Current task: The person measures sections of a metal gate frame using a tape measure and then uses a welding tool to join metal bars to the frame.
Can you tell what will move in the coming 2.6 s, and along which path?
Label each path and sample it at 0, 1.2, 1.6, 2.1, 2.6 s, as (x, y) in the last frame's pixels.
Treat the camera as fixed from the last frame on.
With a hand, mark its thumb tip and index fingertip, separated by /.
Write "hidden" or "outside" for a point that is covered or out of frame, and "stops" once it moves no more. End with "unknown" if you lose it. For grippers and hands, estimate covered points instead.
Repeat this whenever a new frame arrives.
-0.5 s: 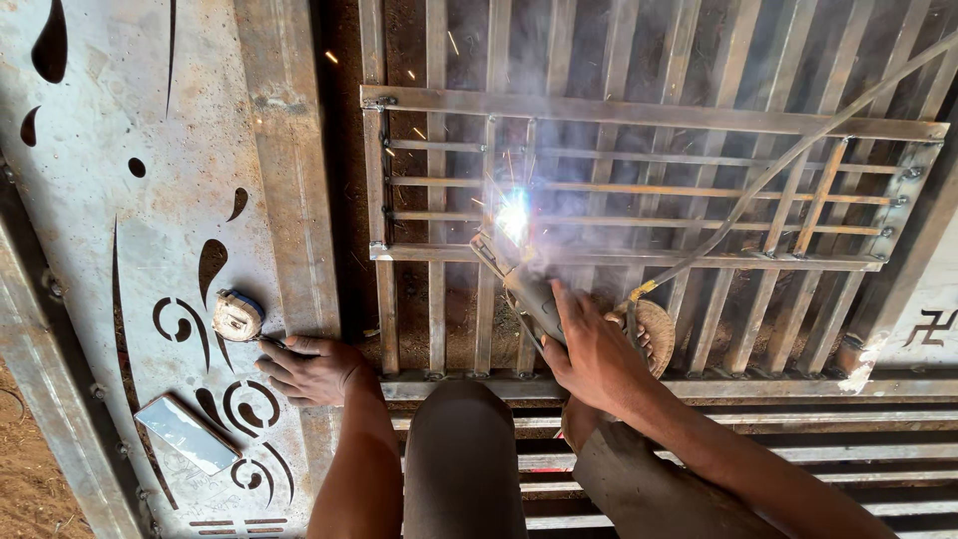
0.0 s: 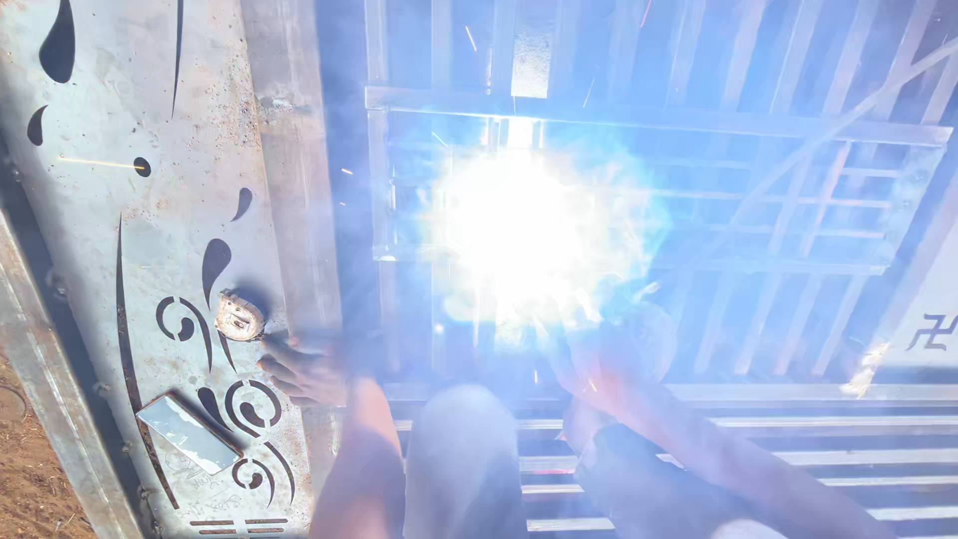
right hand: (544, 344)/(553, 283) (512, 328)/(530, 273) (516, 330)/(533, 276) (515, 329)/(534, 275) (512, 324)/(528, 265)

